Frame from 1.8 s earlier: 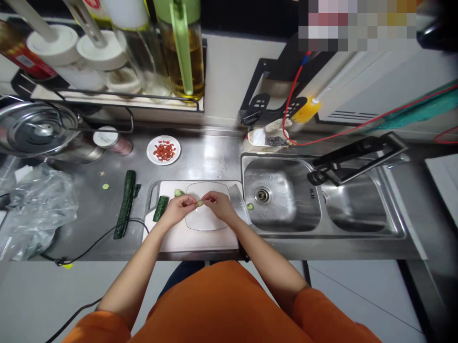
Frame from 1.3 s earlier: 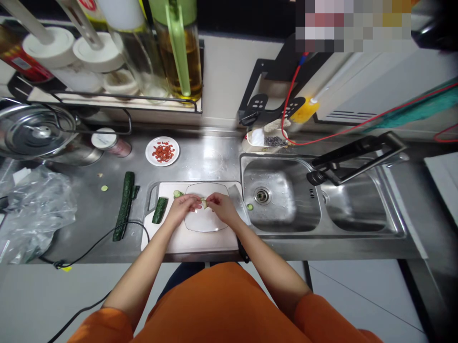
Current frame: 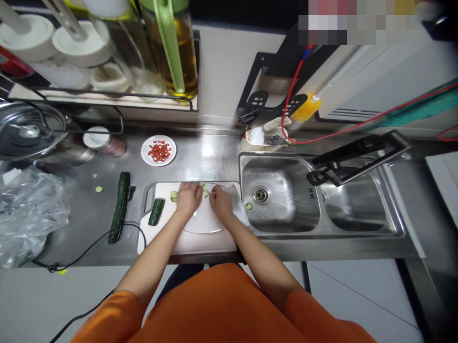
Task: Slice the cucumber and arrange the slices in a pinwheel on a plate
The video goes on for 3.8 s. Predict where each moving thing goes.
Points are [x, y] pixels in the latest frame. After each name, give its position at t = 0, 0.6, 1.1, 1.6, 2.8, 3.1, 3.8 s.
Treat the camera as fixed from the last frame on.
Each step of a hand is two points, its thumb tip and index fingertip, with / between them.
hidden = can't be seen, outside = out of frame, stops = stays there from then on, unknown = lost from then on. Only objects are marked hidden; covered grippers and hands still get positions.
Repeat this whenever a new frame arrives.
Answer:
thin cucumber slice: hidden hidden hidden [175, 196] [202, 200] [204, 196] [205, 190]
left hand: [199, 188]/[200, 188] [199, 201]/[206, 190] [199, 201]/[207, 190] [174, 196]/[171, 195] [200, 199]/[199, 197] [200, 196]/[200, 195] [200, 193]/[200, 189]
right hand: [213, 193]/[211, 191] [209, 205]/[204, 196] [211, 205]/[204, 196] [209, 209]/[205, 203] [207, 201]/[205, 198] [209, 198]/[206, 196] [210, 185]/[208, 188]

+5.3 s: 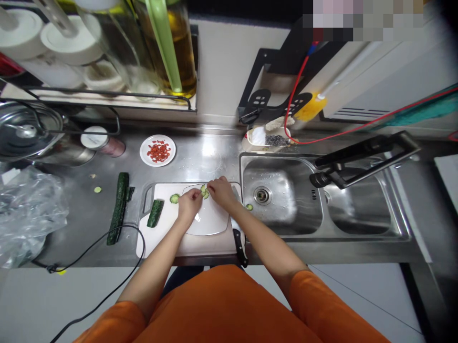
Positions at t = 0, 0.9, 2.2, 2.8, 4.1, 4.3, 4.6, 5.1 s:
thin cucumber slice: hidden hidden [175, 198] [176, 197] [213, 209] [217, 211] [220, 210] [219, 208]
left hand: [200, 195]/[202, 193] [199, 193]/[201, 192] [174, 200]/[173, 197] [175, 198]/[172, 200] [209, 211]/[209, 206] [214, 214]/[213, 212] [215, 212]/[217, 212] [215, 211]/[216, 208]
right hand: [209, 186]/[208, 189] [209, 186]/[209, 188] [212, 211]/[211, 213] [212, 213]/[210, 217] [218, 209]/[216, 210] [223, 208]/[222, 210] [225, 205]/[223, 206] [224, 204]/[224, 204]

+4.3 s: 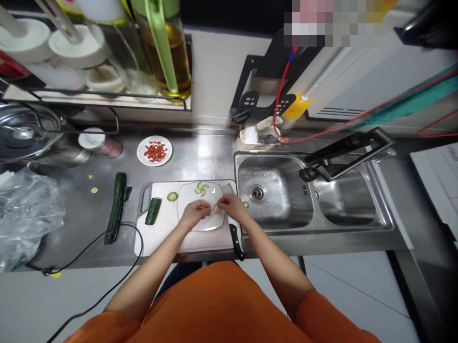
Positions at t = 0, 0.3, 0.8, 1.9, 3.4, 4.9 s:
thin cucumber slice: hidden hidden hidden hidden [172, 196] [205, 211]
left hand: [211, 209]/[210, 207] [212, 208]/[214, 208] [212, 208]/[213, 205] [218, 219]/[218, 206] [171, 198]/[169, 197] [202, 212]/[202, 211]
right hand: [219, 203]/[218, 206] [222, 201]/[220, 203] [221, 200]/[220, 200] [224, 217]/[222, 202] [219, 216]/[217, 208] [209, 210]/[205, 208]

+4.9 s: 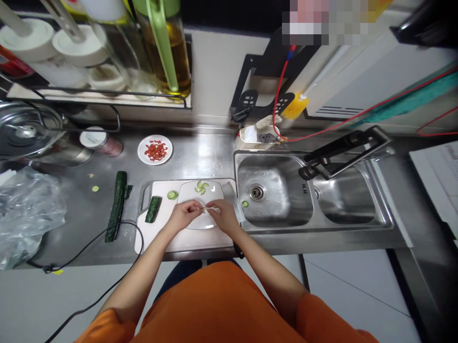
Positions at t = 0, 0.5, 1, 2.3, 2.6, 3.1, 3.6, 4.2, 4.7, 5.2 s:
thin cucumber slice: [205, 209] [215, 211] [219, 205] stops
thin cucumber slice: hidden hidden hidden hidden hidden hidden hidden [173, 194] [177, 196] [200, 212]
left hand: [202, 210]/[202, 209] [214, 209]/[212, 208] [213, 203]/[214, 199] [214, 200]/[217, 199] [215, 199]/[216, 200] [213, 203]/[217, 202] [215, 204]/[217, 203] [169, 196]/[166, 192] [176, 197]/[174, 197] [200, 211]/[199, 210]
right hand: [209, 208]/[205, 206] [219, 213]/[216, 212] [223, 209]/[222, 206] [222, 205]/[222, 203] [222, 205]/[222, 204] [222, 215]/[219, 208] [222, 214]/[220, 207] [220, 217]/[217, 211] [209, 214]/[204, 212] [204, 208]/[201, 210]

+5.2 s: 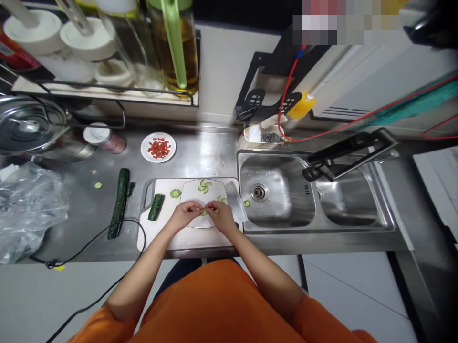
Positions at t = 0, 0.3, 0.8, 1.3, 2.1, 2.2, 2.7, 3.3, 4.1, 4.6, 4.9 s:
thin cucumber slice: [203, 211] [205, 212] [206, 217] stops
thin cucumber slice: hidden hidden hidden hidden hidden hidden [176, 193] [176, 193] [205, 211] stops
left hand: [204, 210]/[202, 209] [203, 209]/[204, 208] [203, 215]/[205, 216] [202, 217]/[206, 215] [201, 222]/[207, 219] [201, 222]/[207, 219] [177, 198]/[175, 195] [176, 195]/[173, 194] [204, 210]/[202, 210] [201, 203]/[201, 209] [202, 208]/[200, 207]
right hand: [208, 207]/[204, 209] [210, 210]/[207, 211] [209, 215]/[208, 217] [209, 218]/[208, 219] [210, 231]/[205, 227] [209, 231]/[205, 227] [213, 226]/[208, 223] [213, 227]/[208, 224] [210, 207]/[208, 209] [208, 208]/[207, 210] [207, 211]/[205, 212]

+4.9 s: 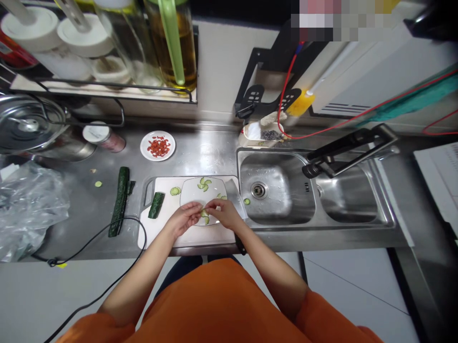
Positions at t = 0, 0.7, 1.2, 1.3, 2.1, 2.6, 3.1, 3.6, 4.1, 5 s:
thin cucumber slice: hidden hidden hidden hidden hidden hidden hidden [174, 191] [176, 191] [191, 201]
left hand: [202, 206]/[200, 205] [202, 219]/[201, 218] [201, 218]/[202, 218] [201, 219]/[202, 218] [200, 219]/[201, 218] [201, 224]/[204, 221] [201, 224]/[205, 222] [178, 203]/[178, 197] [173, 192]/[173, 190] [190, 200]/[186, 200]
right hand: [207, 209]/[205, 210] [209, 211]/[208, 214] [207, 211]/[208, 213] [206, 211]/[207, 213] [207, 212]/[207, 214] [213, 217]/[210, 218] [213, 217]/[210, 217] [214, 215]/[211, 216] [213, 216]/[210, 217] [197, 202]/[193, 195]

